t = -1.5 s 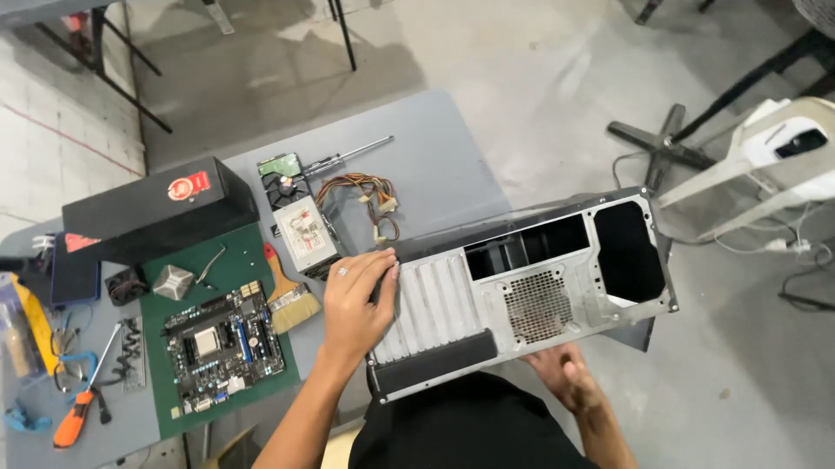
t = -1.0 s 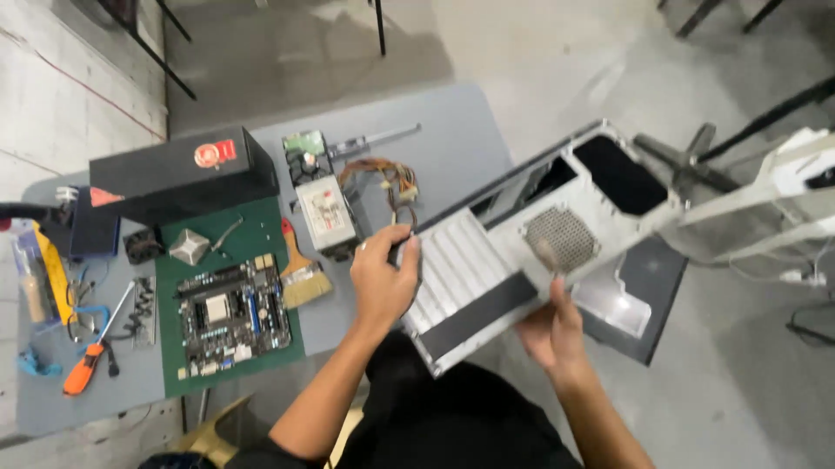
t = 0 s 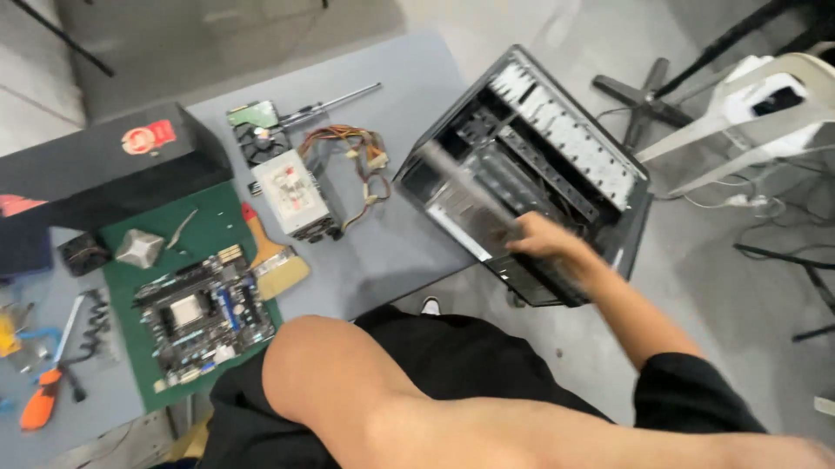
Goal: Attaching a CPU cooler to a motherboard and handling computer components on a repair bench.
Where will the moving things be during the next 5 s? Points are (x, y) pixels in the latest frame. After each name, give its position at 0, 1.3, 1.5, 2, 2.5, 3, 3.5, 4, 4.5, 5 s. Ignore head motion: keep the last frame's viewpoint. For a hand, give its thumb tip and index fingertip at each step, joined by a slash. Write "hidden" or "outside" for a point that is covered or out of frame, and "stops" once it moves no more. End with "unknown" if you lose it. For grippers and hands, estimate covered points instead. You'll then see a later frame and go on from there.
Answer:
open black computer case: (522, 176) (446, 189) stops
finned aluminium heatsink: (138, 248) (138, 248) (138, 248) (138, 248) (138, 248) (138, 248) (138, 248) (161, 246) (153, 255) (123, 236)
metal heatsink retention clip: (180, 232) (180, 232) (180, 232) (180, 232) (180, 232) (180, 232) (180, 232) (207, 224) (196, 225) (218, 184)
left hand: outside/(692, 409) (223, 326)/(226, 311) (163, 354)/(165, 339) (190, 341)/(156, 350) (182, 335)/(189, 352) (181, 339)/(184, 349) (152, 297)/(139, 294) (194, 258)/(136, 244) (165, 258)/(147, 252) (122, 249)/(120, 245)
right hand: (504, 248)/(505, 241) (301, 316)/(305, 300) (307, 318)/(314, 314) (272, 277)/(286, 241) (281, 284)/(295, 251) (288, 281)/(289, 244) (201, 232)/(195, 211) (211, 235)/(210, 231) (202, 226)/(204, 212) (228, 188)/(238, 159)

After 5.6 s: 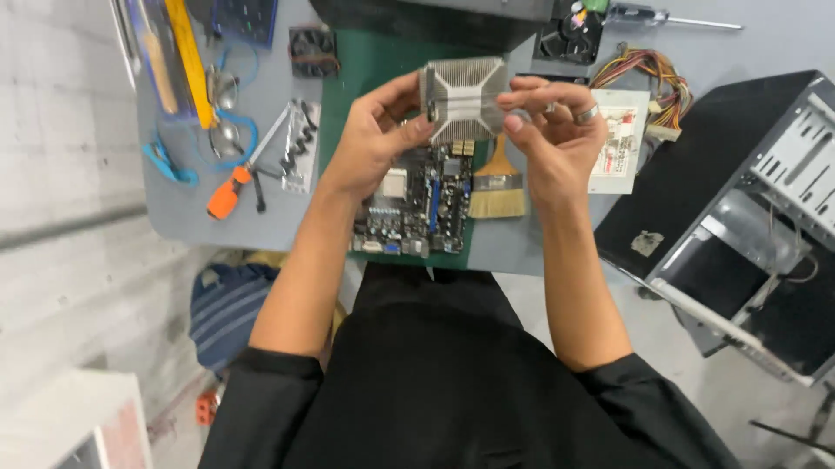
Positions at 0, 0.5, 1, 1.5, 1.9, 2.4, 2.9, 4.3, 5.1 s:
finned aluminium heatsink: (465, 99) (424, 116) (418, 118) (430, 122) (435, 141) (435, 154) (410, 121) (393, 105) (400, 103)
metal heatsink retention clip: (472, 100) (435, 117) (424, 124) (433, 130) (436, 141) (437, 155) (409, 121) (395, 107) hidden
black CPU fan with coloured wires: (313, 51) (313, 51) (313, 51) (313, 51) (313, 51) (313, 51) (313, 51) (306, 64) (320, 118)
left hand: (433, 121)/(437, 76) (386, 135)/(410, 87) (395, 122)/(415, 94) (419, 114)/(427, 91) (435, 152)/(428, 110) (433, 152)/(423, 112) (406, 118)/(402, 102) (302, 107)/(294, 64) (326, 145)/(308, 83)
right hand: (505, 118)/(533, 104) (473, 123)/(486, 100) (468, 132)/(475, 111) (481, 144)/(483, 130) (486, 150)/(493, 137) (475, 171)/(484, 154) (431, 135)/(438, 124) (419, 110)/(432, 98) (472, 191)/(477, 174)

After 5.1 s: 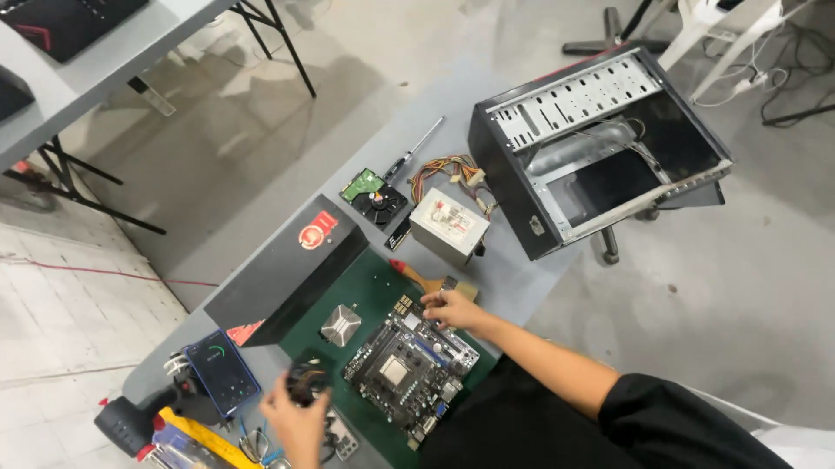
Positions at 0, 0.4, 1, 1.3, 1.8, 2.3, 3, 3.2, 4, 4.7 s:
black CPU fan with coloured wires: (308, 382) (416, 344) (420, 324) (421, 311) (400, 317) (409, 321) (398, 299) (377, 311) (338, 326) (317, 320)
left hand: (328, 392)/(287, 373) (422, 369)/(405, 326) (418, 342)/(402, 316) (410, 322)/(396, 301) (393, 328)/(386, 314) (396, 333)/(384, 324) (373, 289)/(352, 292) (353, 292)/(339, 295) (350, 316)/(346, 319) (308, 336)/(295, 326)
right hand: (424, 314)/(420, 303) (416, 312)/(404, 325) (425, 312)/(417, 312) (420, 303)/(417, 298) (417, 315)/(419, 304) (421, 322)/(425, 308) (411, 303)/(415, 293) (386, 312)/(387, 305) (396, 313)/(390, 308) (366, 310)/(364, 302)

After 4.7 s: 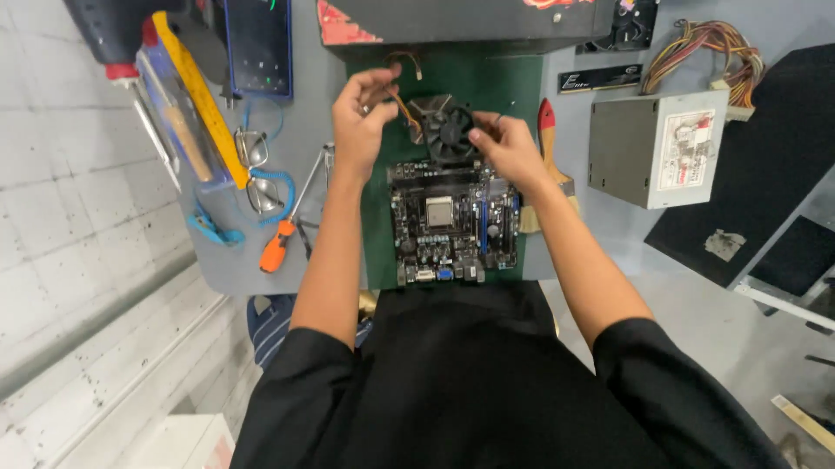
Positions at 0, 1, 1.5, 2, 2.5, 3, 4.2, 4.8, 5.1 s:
black CPU fan with coloured wires: (450, 133) (419, 109) (440, 102) (436, 109) (437, 115) (442, 126) (450, 131) (451, 109) (438, 111)
left hand: (394, 108)/(390, 80) (362, 85)/(359, 82) (358, 76)/(359, 82) (360, 68)/(360, 70) (362, 68)/(363, 67) (423, 95)/(423, 90) (458, 110)/(450, 84) (391, 100)/(388, 93) (409, 157)/(392, 90)
right hand: (470, 136)/(471, 118) (439, 110)/(442, 97) (461, 102)/(466, 94) (460, 114)/(466, 105) (459, 127)/(467, 116) (465, 137)/(473, 122) (457, 131)/(467, 104) (463, 111)/(476, 118) (451, 115)/(461, 116)

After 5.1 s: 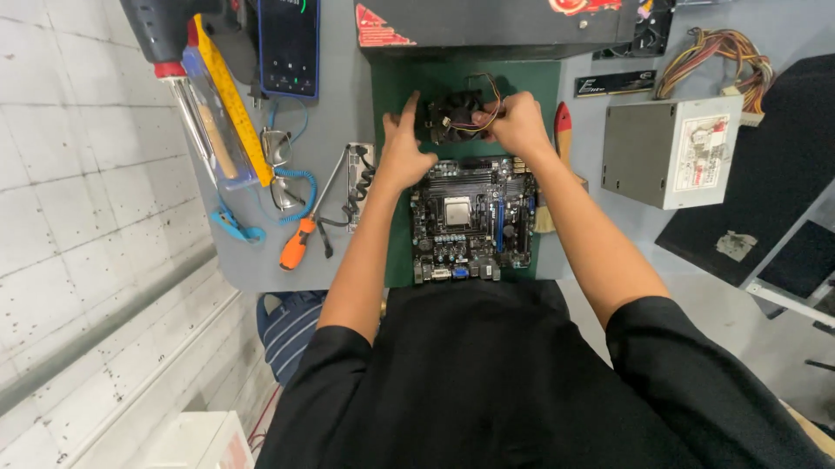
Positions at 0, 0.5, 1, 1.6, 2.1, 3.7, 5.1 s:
finned aluminium heatsink: (447, 122) (451, 125) (449, 119) (495, 139) (642, 180) outside outside
black CPU fan with coloured wires: (458, 115) (454, 118) (458, 112) (513, 137) (686, 193) hidden outside
left hand: (431, 158)/(417, 94) (439, 150)/(432, 94) (442, 119)/(433, 111) (503, 146)/(488, 104) (690, 201)/(689, 146) unknown
right hand: (470, 118)/(479, 120) (467, 121)/(480, 116) (457, 117)/(471, 113) (543, 139)/(551, 123) (713, 203)/(726, 170) unknown

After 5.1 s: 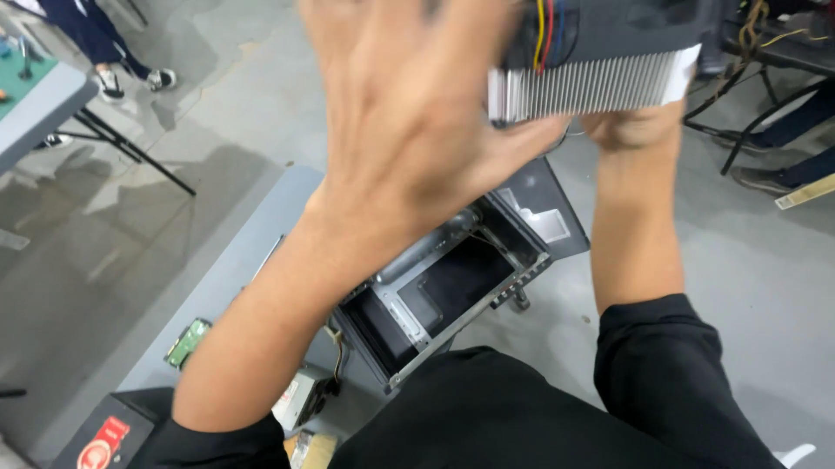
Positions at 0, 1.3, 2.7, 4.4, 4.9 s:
finned aluminium heatsink: (594, 85) (326, 305) (360, 393) outside hidden
black CPU fan with coloured wires: (600, 26) (329, 294) (357, 392) outside outside
left hand: (596, 84)/outside (335, 310)/(328, 315) (355, 400)/(336, 392) outside outside
right hand: (600, 107)/outside (380, 282)/(358, 288) (371, 388)/(355, 369) (327, 350)/(315, 341) (267, 301)/(252, 279)

